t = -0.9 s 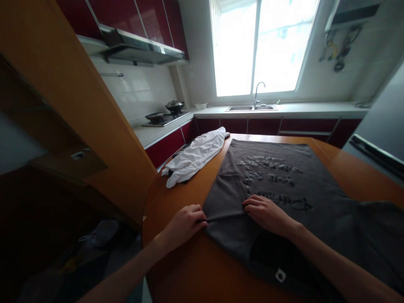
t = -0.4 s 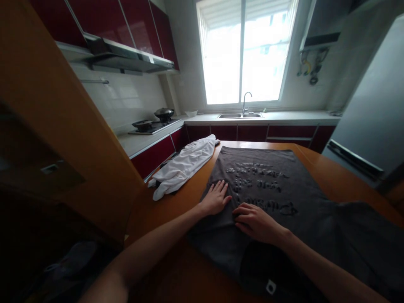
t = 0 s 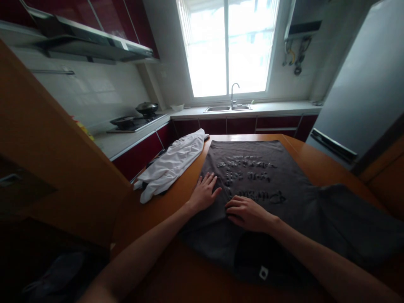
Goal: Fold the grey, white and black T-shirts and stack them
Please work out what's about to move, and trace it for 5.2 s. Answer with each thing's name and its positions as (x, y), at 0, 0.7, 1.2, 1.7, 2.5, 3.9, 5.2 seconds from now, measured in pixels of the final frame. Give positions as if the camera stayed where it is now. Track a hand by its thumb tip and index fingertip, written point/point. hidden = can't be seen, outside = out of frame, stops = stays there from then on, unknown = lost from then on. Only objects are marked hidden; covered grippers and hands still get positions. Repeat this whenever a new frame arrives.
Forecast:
right hand: (230, 219)/(229, 219) (231, 219)/(229, 218) (230, 219)/(225, 214) (230, 222)/(222, 215) (233, 215)/(227, 216) (231, 219)/(231, 220) (183, 260)/(188, 247)

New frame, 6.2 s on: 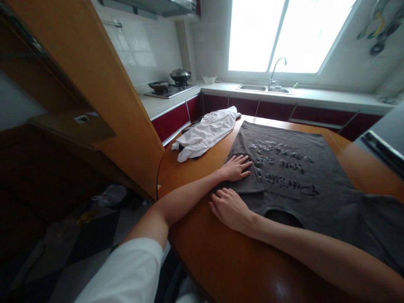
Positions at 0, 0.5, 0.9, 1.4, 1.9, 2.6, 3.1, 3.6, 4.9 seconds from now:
grey T-shirt with lettering: (287, 173) (287, 172) (285, 171) (286, 170) (287, 171) (286, 171) (287, 170) (283, 166) (276, 164)
left hand: (251, 173)/(252, 163) (250, 173)/(253, 163) (250, 172)/(252, 162) (250, 172)/(252, 160) (249, 169)/(251, 160) (230, 153)/(228, 154) (246, 165)/(248, 156) (244, 166)/(246, 156) (243, 164)/(244, 154)
right hand: (211, 203)/(214, 204) (215, 210)/(212, 202) (262, 190)/(256, 188) (265, 189)/(259, 188) (258, 191)/(258, 194) (260, 192)/(258, 196) (259, 192)/(258, 196) (273, 180)/(269, 173) outside

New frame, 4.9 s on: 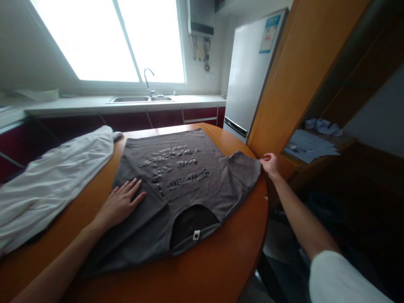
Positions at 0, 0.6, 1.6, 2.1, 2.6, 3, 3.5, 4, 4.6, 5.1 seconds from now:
left hand: (141, 194)/(141, 181) (143, 194)/(142, 181) (216, 180)/(214, 178) (212, 182)/(215, 174) (206, 164)/(208, 161) (212, 159)/(210, 158) (181, 150)/(180, 148) (139, 194)/(141, 188) (145, 197)/(144, 187) (145, 197)/(143, 187)
right hand: (261, 160)/(264, 156) (257, 162)/(260, 160) (222, 148)/(220, 148) (226, 155)/(221, 156) (227, 156)/(222, 156) (225, 155)/(222, 156) (221, 157)/(222, 158) (215, 160)/(214, 158) (224, 149)/(223, 145) (211, 163)/(219, 153)

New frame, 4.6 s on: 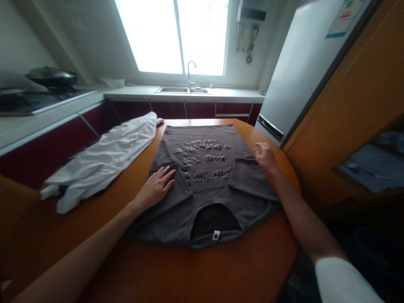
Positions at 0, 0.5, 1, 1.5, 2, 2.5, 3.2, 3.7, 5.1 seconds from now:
right hand: (256, 150)/(255, 145) (240, 162)/(249, 153) (227, 171)/(232, 161) (235, 165)/(246, 158) (236, 164)/(245, 157) (230, 168)/(236, 159) (237, 165)/(247, 157) (226, 172)/(231, 161) unknown

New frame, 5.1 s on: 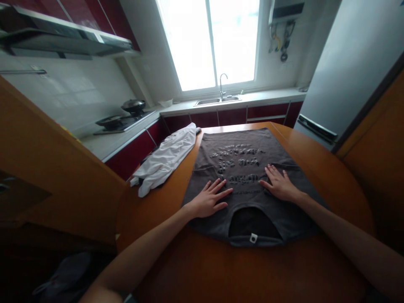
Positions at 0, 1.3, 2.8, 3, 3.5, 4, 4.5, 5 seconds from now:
grey T-shirt with lettering: (241, 171) (241, 171) (241, 171) (241, 171) (241, 171) (241, 171) (243, 172) (240, 180)

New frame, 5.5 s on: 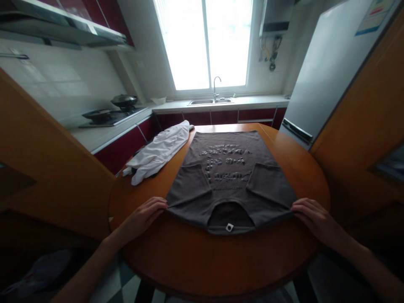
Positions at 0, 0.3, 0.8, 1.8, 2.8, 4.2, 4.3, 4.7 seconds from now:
grey T-shirt with lettering: (227, 169) (227, 167) (226, 162) (227, 154) stops
left hand: (162, 211)/(167, 209) (167, 183)/(168, 184) (183, 165)/(184, 167) (189, 149)/(188, 150) (216, 162)/(215, 156) (218, 163)/(218, 157) unknown
right hand: (296, 214)/(291, 212) (292, 182)/(288, 182) (269, 161)/(270, 166) (264, 146)/(264, 148) (246, 157)/(250, 150) (245, 161)/(248, 156) stops

